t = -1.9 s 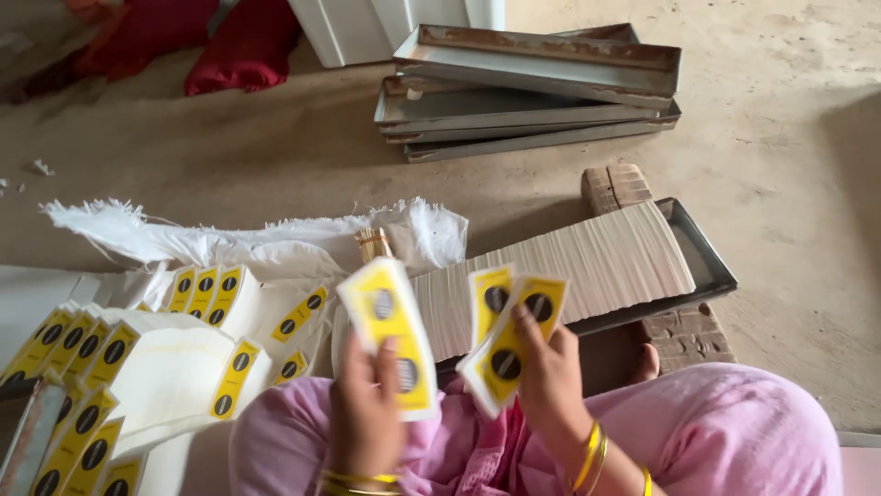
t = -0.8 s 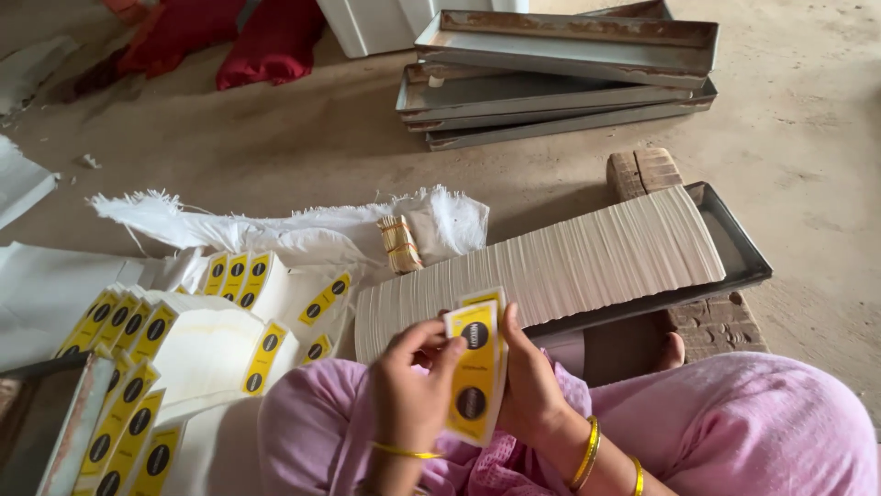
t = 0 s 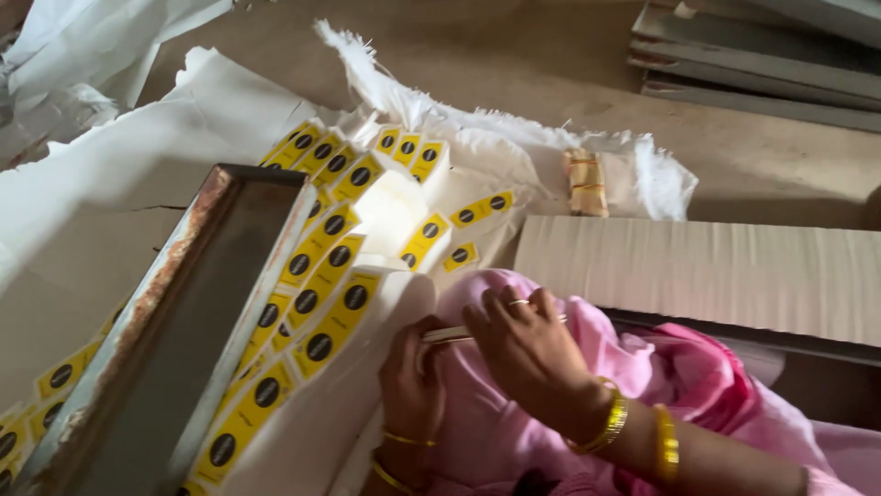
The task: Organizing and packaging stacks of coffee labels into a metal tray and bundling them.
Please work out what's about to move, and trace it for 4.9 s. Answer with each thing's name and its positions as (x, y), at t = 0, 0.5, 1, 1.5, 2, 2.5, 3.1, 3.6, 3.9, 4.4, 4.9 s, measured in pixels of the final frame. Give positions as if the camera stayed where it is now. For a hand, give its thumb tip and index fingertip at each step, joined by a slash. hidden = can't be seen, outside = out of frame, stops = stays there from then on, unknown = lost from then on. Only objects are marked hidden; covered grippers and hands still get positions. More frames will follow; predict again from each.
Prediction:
small stack of yellow coffee labels: (475, 331) (500, 324) (535, 318) (507, 320) (495, 323) (470, 327) (707, 265) outside outside outside outside
left hand: (433, 345)/(434, 324) (425, 363)/(417, 313) (480, 335)/(460, 277) (473, 338)/(475, 293) (455, 333)/(453, 306) (430, 333)/(446, 314) (411, 316)/(402, 287) (563, 283)/(576, 258) outside outside outside
right hand: (485, 337)/(478, 314) (499, 333)/(485, 306) (495, 340)/(488, 303) (601, 278)/(531, 275) (525, 330)/(509, 282) (505, 336)/(491, 312) (725, 278)/(727, 276) outside outside outside outside

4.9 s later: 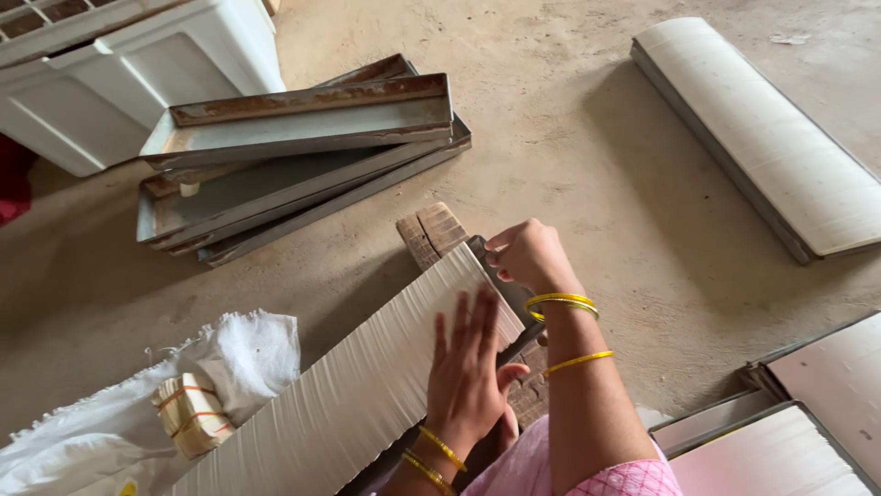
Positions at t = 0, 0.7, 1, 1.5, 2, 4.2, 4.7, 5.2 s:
left hand: (529, 364)/(480, 292) (420, 390)/(385, 323) outside outside outside unknown
right hand: (496, 260)/(488, 248) (478, 264)/(468, 247) unknown

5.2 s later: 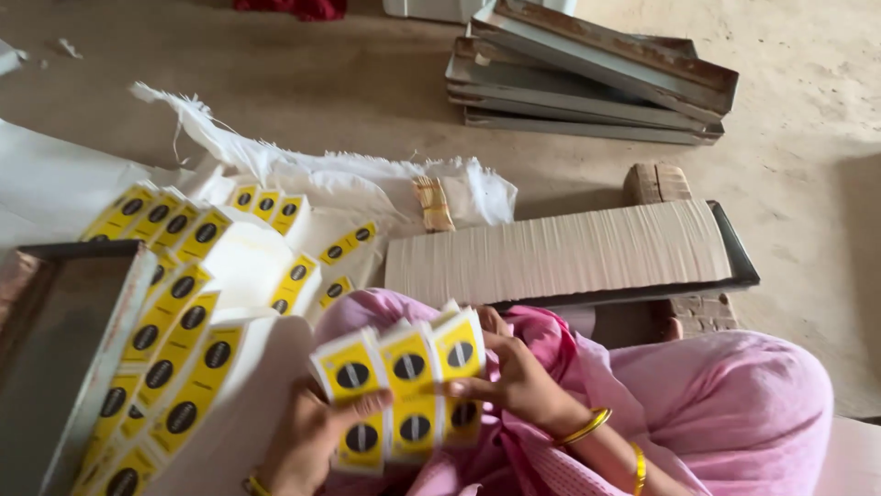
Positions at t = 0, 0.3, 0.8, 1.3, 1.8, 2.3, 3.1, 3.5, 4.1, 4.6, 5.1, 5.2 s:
stack of yellow Nescafe labels: (409, 397) (437, 334) (455, 351) (480, 357) (484, 359) (474, 362) (445, 362) (453, 355) (506, 341) (487, 352) stops
thick stack of yellow Nescafe labels: hidden hidden hidden hidden hidden hidden hidden hidden (478, 317) (460, 340) (447, 348) (451, 348)
left hand: (389, 401)/(389, 382) (427, 355)/(404, 321) (448, 345)/(430, 309) (458, 346)/(455, 334) (460, 344)/(453, 327) (449, 360)/(455, 344) (420, 370)/(411, 341) (432, 334)/(421, 323) (482, 336)/(471, 317) (460, 327)/(458, 327) (445, 339)/(439, 337) (446, 339)/(442, 335)
right hand: (453, 375)/(443, 347) (461, 325)/(463, 312) (485, 328)/(489, 335) (516, 330)/(508, 327) (529, 333)/(518, 326) (513, 359)/(507, 342) (504, 334)/(491, 339) (501, 317)/(481, 329) (500, 322)/(498, 318) (491, 325)/(475, 332) (482, 324)/(470, 326) (481, 327)/(470, 330)

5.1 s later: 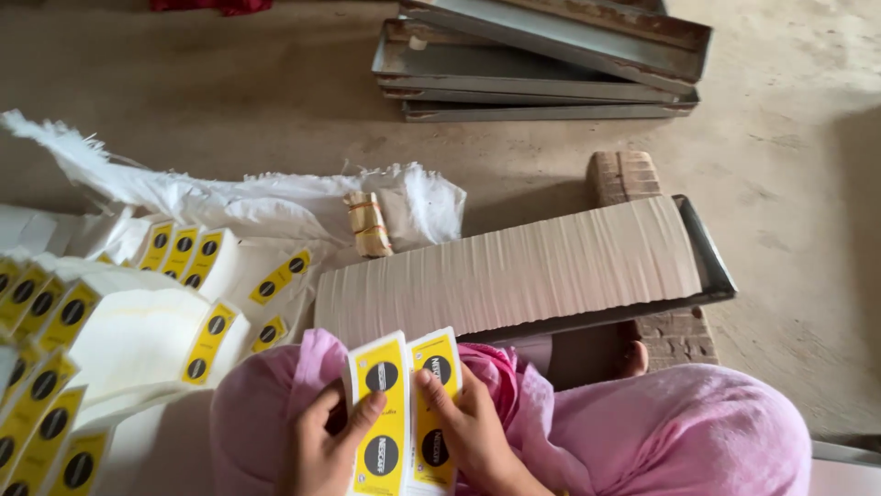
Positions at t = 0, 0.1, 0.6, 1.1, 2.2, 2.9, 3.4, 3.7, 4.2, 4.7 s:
stack of yellow Nescafe labels: (427, 409) (426, 414) (448, 419) (440, 412) (385, 423) (388, 439) (242, 457) (251, 456) (275, 435) (294, 428)
thick stack of yellow Nescafe labels: (379, 416) (379, 419) (212, 466) outside outside (27, 495) outside stops
left hand: (380, 400)/(378, 392) (377, 402)/(377, 392) (186, 444)/(175, 431) outside (375, 483)/(332, 468) outside outside outside/(138, 484) outside/(222, 451) outside/(199, 448)
right hand: (424, 376)/(413, 374) (423, 379)/(415, 378) (455, 366)/(439, 378) (442, 366)/(435, 367) (389, 456)/(379, 422) (389, 448)/(389, 421) (285, 459)/(243, 429) (278, 451)/(259, 425) (315, 435)/(282, 407) (322, 440)/(289, 409)

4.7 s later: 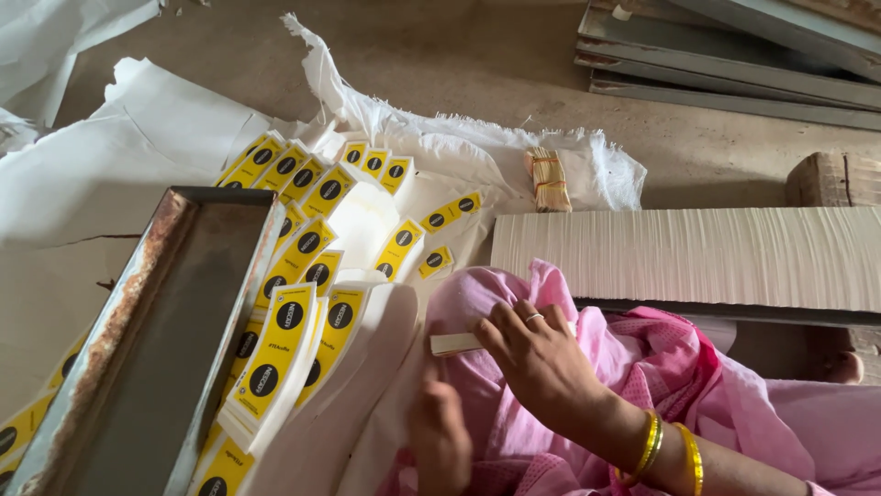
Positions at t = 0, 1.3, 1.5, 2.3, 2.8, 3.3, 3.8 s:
stack of yellow Nescafe labels: (482, 340) (506, 341) (508, 339) outside outside outside outside
left hand: (413, 387)/(405, 333) (469, 328)/(464, 299) (446, 353)/(460, 322) (685, 296)/(710, 264) (624, 314)/(624, 292) (632, 308)/(630, 290) (626, 302)/(631, 280)
right hand: (503, 358)/(482, 322) (529, 355)/(524, 331) (544, 353)/(537, 329) outside outside outside outside

